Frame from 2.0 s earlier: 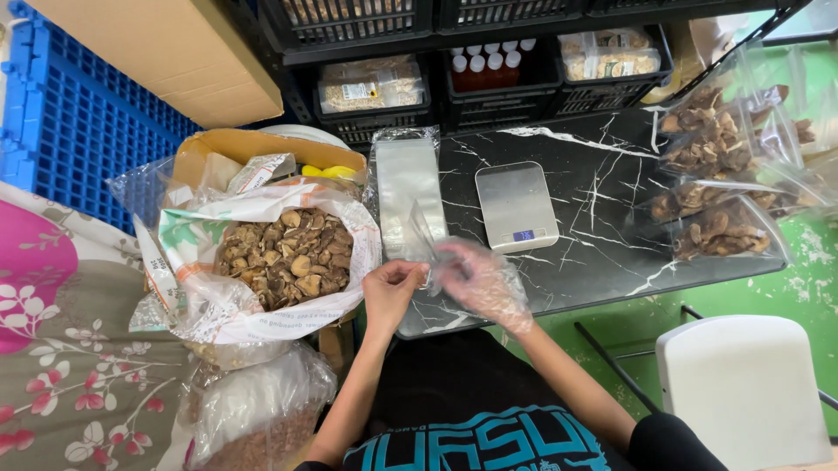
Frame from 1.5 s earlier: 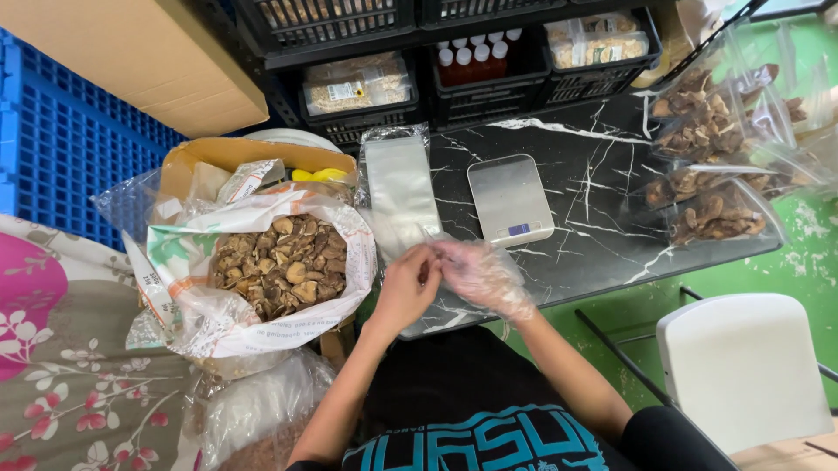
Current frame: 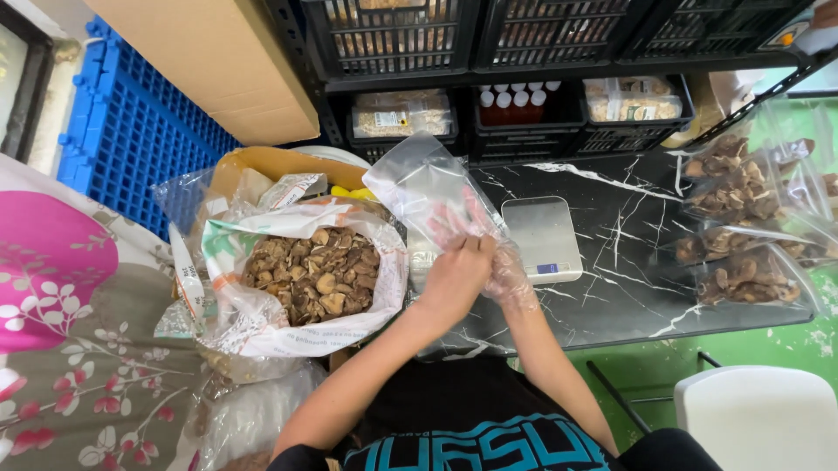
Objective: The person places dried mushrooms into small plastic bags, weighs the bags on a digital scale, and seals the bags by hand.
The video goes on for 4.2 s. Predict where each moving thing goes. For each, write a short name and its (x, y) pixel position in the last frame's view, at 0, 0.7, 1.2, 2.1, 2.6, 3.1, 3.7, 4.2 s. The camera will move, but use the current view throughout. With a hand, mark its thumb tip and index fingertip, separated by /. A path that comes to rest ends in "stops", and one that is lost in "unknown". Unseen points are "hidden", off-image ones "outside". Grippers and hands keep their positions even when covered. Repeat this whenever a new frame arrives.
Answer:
small clear plastic bag: (429, 200) (442, 237) (440, 242) (372, 279) (302, 313) (276, 369) (275, 356) (249, 355)
handful of dried mushrooms: hidden hidden hidden hidden hidden hidden (339, 275) (333, 258)
left hand: (484, 262)/(480, 263) (398, 219)/(395, 215) (387, 223)/(384, 217) (342, 320)/(304, 294) (335, 312)/(278, 298) (314, 358)/(250, 346) (319, 364)/(246, 333) (270, 367)/(193, 358)
right hand: (445, 225)/(435, 201) (462, 273)/(469, 228) (453, 274)/(463, 230) (410, 317)/(399, 284) (316, 276)/(302, 270) (291, 253)/(302, 235) (362, 312)/(322, 285) (336, 289)/(321, 260)

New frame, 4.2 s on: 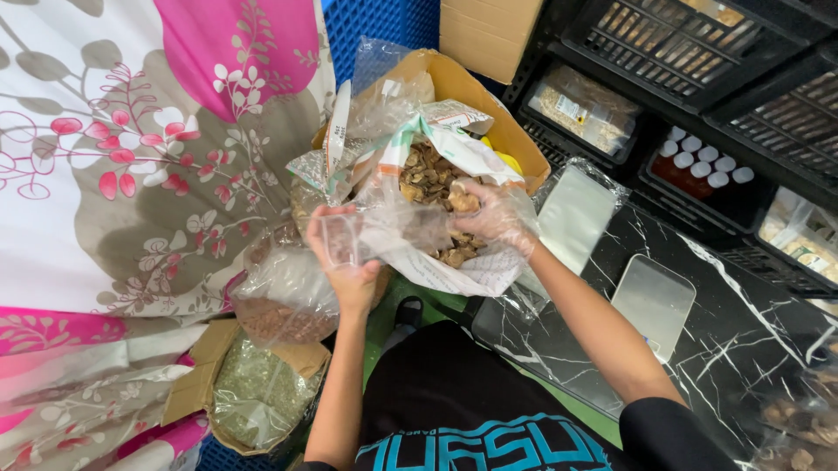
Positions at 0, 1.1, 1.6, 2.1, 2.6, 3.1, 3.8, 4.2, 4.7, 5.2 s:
small clear plastic bag: (373, 235) (466, 207) (468, 211) (465, 208) (438, 194) (428, 186) (439, 193) (447, 201) (452, 198) (493, 185)
handful of dried mushrooms: (462, 200) (479, 201) (479, 200) (467, 200) (438, 200) (426, 193) (439, 196) (447, 206) (452, 202) (489, 195)
left hand: (389, 258)/(326, 207) (485, 231)/(439, 177) (490, 238)/(444, 179) (489, 241)/(445, 176) (475, 231)/(424, 164) (457, 216)/(414, 158) (465, 220)/(424, 166) (473, 228)/(433, 171) (480, 232)/(438, 169) (517, 222)/(484, 143)
right hand: (447, 227)/(449, 195) (472, 220)/(473, 180) (453, 179)/(452, 175) (454, 141)/(446, 149) (473, 174)/(471, 163) (442, 244)/(447, 225) (464, 178)/(464, 162) (439, 166)/(451, 163) (454, 128)/(443, 150) (567, 151)/(561, 148)

